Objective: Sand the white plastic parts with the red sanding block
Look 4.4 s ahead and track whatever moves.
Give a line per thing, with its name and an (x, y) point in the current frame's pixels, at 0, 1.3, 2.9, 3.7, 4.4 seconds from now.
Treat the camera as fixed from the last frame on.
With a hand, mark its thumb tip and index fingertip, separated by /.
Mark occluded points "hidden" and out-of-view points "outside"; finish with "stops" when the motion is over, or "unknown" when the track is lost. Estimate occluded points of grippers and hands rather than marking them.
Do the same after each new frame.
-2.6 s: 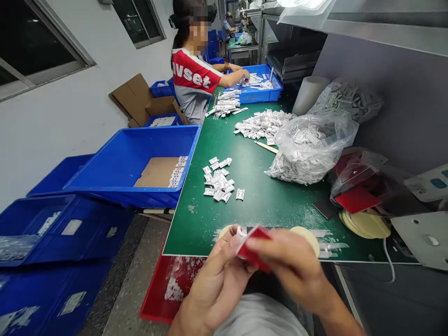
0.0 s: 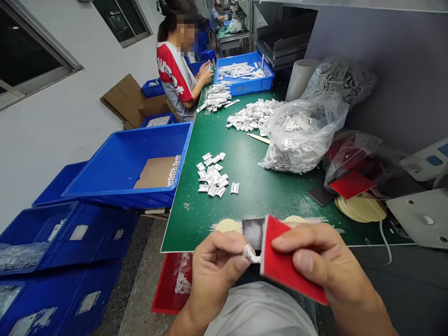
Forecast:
red sanding block: (293, 261) (295, 311) outside (309, 232) (354, 265)
small white plastic part: (251, 254) (253, 255) (252, 261) (261, 283) (257, 127)
left hand: (248, 256)/(239, 254) (244, 273)/(252, 274) (248, 281)/(256, 285) (257, 277)/(257, 247) (271, 137)/(264, 128)
right hand: (280, 251)/(267, 244) outside outside (298, 237)/(281, 225) (385, 274)/(326, 224)

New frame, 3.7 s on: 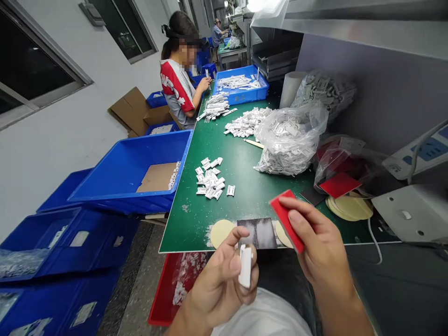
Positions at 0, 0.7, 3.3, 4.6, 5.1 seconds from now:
red sanding block: (288, 221) (332, 254) (254, 228) (257, 218) (252, 267)
small white plastic part: (245, 265) (248, 132) hidden hidden hidden
small white plastic part: (230, 190) (230, 190) (235, 246) (251, 261) (239, 246)
left hand: (241, 259)/(244, 237) (260, 141)/(255, 133) (228, 235)/(234, 233) (245, 256)/(237, 257) (234, 259)/(233, 269)
right hand: (278, 225)/(265, 216) (355, 258)/(310, 219) (255, 239)/(237, 230) (264, 234)/(250, 224) (270, 283)/(249, 256)

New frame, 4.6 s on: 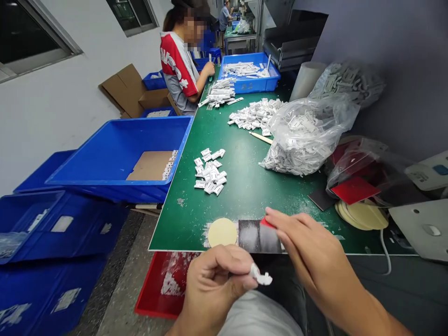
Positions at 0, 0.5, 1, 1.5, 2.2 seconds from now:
red sanding block: (272, 224) (266, 288) hidden hidden (277, 232)
small white plastic part: (261, 276) (246, 255) (252, 263) (256, 268) (256, 269)
left hand: (258, 272)/(246, 272) (243, 276)/(241, 289) (242, 278)/(247, 292) (246, 275)/(245, 305) (253, 269)/(229, 285)
right hand: (282, 245)/(262, 231) (288, 310)/(263, 275) unknown

